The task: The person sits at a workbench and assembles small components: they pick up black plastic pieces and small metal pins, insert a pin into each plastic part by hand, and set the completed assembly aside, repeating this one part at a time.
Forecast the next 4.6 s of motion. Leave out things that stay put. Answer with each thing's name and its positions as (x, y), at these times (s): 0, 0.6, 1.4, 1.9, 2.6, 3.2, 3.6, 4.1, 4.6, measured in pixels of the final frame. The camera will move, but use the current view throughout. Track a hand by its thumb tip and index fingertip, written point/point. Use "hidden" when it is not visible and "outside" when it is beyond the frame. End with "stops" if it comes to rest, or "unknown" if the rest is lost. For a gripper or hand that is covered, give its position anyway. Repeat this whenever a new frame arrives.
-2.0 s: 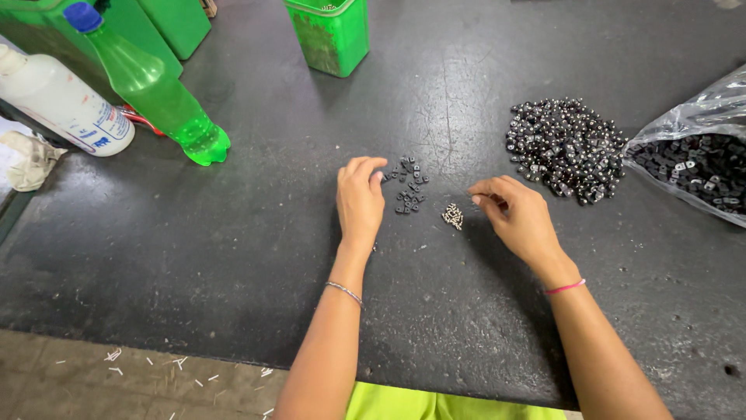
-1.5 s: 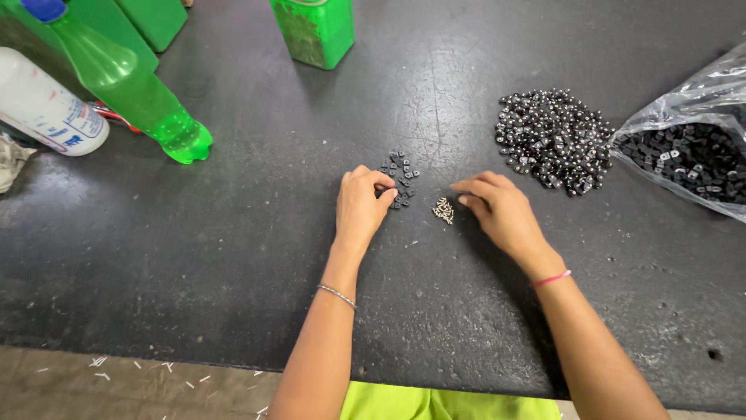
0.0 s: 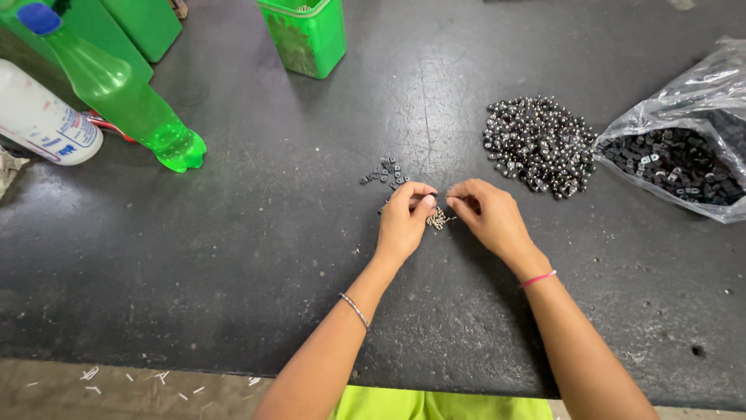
small black plastic piece: (434, 195) (438, 195) (442, 192) (430, 186) (417, 179) (407, 181) (427, 184) (441, 191) (443, 197)
small metal pin: (448, 196) (442, 195) (445, 191) (432, 187) hidden hidden hidden hidden hidden
left hand: (429, 199)/(429, 193) (437, 201)/(434, 193) (440, 199)/(438, 191) (421, 187)/(420, 183) (418, 185)/(423, 180) (413, 186)/(414, 184) (424, 190)/(430, 184) (432, 196)/(435, 191) (438, 202)/(437, 199)
right hand: (450, 201)/(452, 194) (447, 200)/(451, 193) (452, 197)/(451, 190) (459, 206)/(456, 195) (450, 218)/(450, 211) (455, 207)/(457, 199) (459, 189)/(464, 187) (454, 198)/(459, 190) (450, 201)/(455, 192)

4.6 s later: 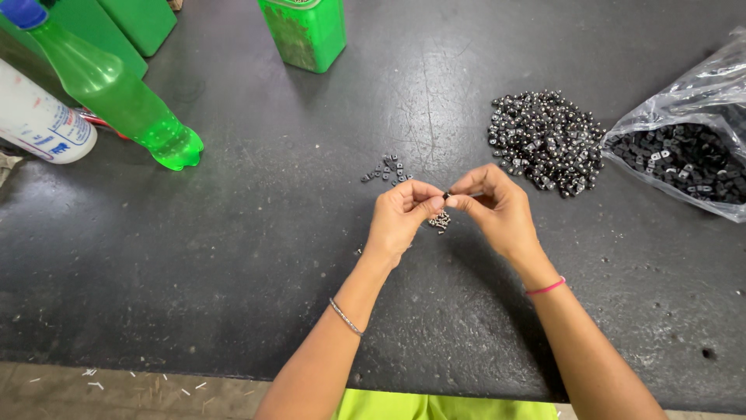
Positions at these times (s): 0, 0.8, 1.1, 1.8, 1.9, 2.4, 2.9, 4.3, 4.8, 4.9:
left hand: (441, 199)/(440, 196) (448, 205)/(449, 195) (437, 195)/(440, 186) (445, 196)/(442, 195) (447, 197)/(445, 194) (449, 204)/(446, 201) (446, 205)/(445, 203) (417, 186)/(415, 176) (371, 170)/(374, 158) (373, 175)/(377, 157)
right hand: (453, 198)/(458, 189) (456, 194)/(459, 192) (450, 196)/(450, 198) (453, 194)/(454, 185) (455, 193)/(455, 188) (456, 198)/(457, 193) (457, 198)/(458, 196) (467, 191)/(469, 187) (484, 169)/(491, 168) (476, 174)/(485, 184)

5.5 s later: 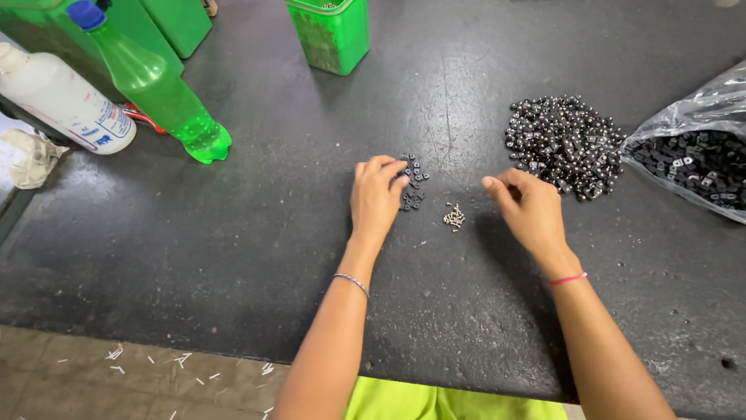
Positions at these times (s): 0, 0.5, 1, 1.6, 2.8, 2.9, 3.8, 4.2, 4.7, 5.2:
small black plastic piece: hidden hidden (438, 179) (446, 187) (464, 201) (464, 202) (432, 181) (438, 182) (459, 190) (463, 195)
small metal pin: hidden hidden hidden hidden (466, 200) (467, 201) (435, 182) hidden hidden hidden
left hand: (405, 179)/(402, 165) (404, 172)/(403, 165) (432, 182)/(437, 174) (440, 194)/(443, 183) (457, 205)/(456, 199) (457, 205)/(458, 198) (427, 182)/(422, 179) (435, 187)/(441, 177) (452, 199)/(451, 192) (459, 202)/(458, 195)
right hand: (486, 180)/(496, 188) (480, 197)/(481, 188) (463, 213)/(455, 202) (477, 188)/(477, 180) (469, 204)/(469, 197) (470, 204)/(471, 197) (465, 217)/(462, 207) (464, 207)/(464, 203) (465, 193)/(472, 188) (471, 194)/(473, 184)

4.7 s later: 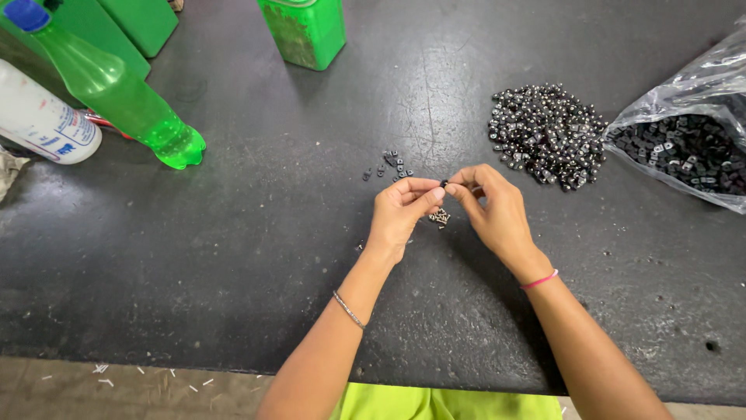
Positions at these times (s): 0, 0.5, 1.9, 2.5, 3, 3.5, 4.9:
small black plastic piece: hidden hidden hidden hidden hidden (428, 179) (453, 191)
left hand: (438, 193)/(437, 186) (445, 196)/(444, 189) (361, 165)/(359, 162) (388, 172)/(384, 167) (400, 169)/(394, 163) (426, 185)/(422, 173) (448, 199)/(445, 189)
right hand: (450, 187)/(458, 182) (456, 189)/(458, 178) (503, 158)/(503, 145) (466, 188)/(461, 176) (453, 207)/(431, 194) (446, 201)/(446, 194) (460, 191)/(458, 185)

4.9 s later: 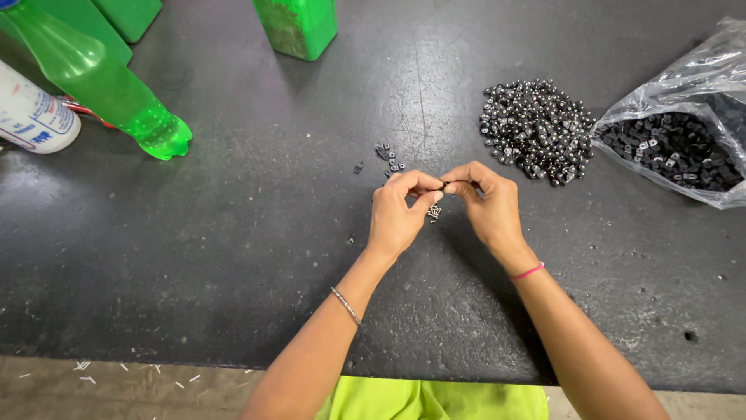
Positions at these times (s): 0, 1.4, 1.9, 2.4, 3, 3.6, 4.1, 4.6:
small black plastic piece: (444, 186) (418, 169) (436, 176) (435, 180) (442, 187) hidden hidden hidden
left hand: (439, 193)/(437, 183) (417, 176)/(416, 170) (431, 185)/(430, 179) (434, 186)/(430, 182) (441, 192)/(435, 189) (342, 150)/(341, 145) (382, 168)/(388, 151) (381, 156)/(384, 155)
right hand: (451, 186)/(449, 179) (437, 190)/(440, 182) (443, 180)/(449, 176) (442, 182)/(447, 174) (449, 187)/(448, 184) (532, 137)/(530, 129) (474, 166)/(470, 152) (445, 199)/(435, 188)

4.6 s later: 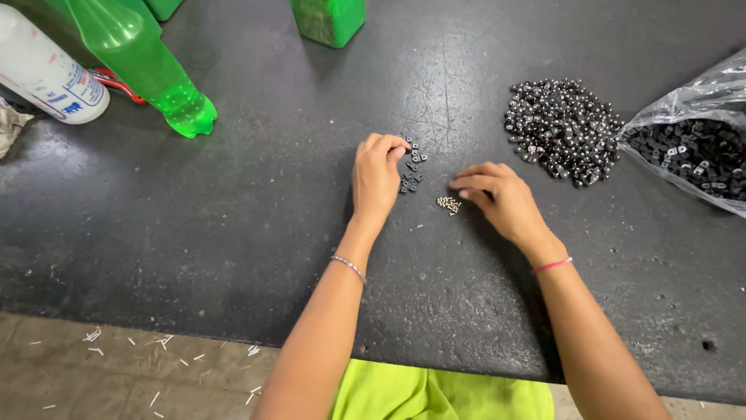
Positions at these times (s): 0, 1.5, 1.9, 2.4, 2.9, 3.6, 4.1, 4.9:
small black plastic piece: hidden (458, 173) (460, 175) (469, 178) (469, 178) (428, 148) (426, 148) (415, 152)
left hand: (401, 147)/(404, 147) (450, 179)/(448, 173) (454, 182)/(452, 176) (461, 185)/(460, 176) (462, 186)/(461, 177) (426, 155)/(432, 148) (425, 157)/(432, 151) (423, 159)/(425, 158)
right hand: (462, 194)/(453, 183) (465, 176)/(473, 173) (466, 176)/(475, 174) (476, 177)/(474, 175) (475, 178)/(477, 178) (453, 199)/(448, 190) (444, 197)/(447, 192) (466, 181)/(469, 175)

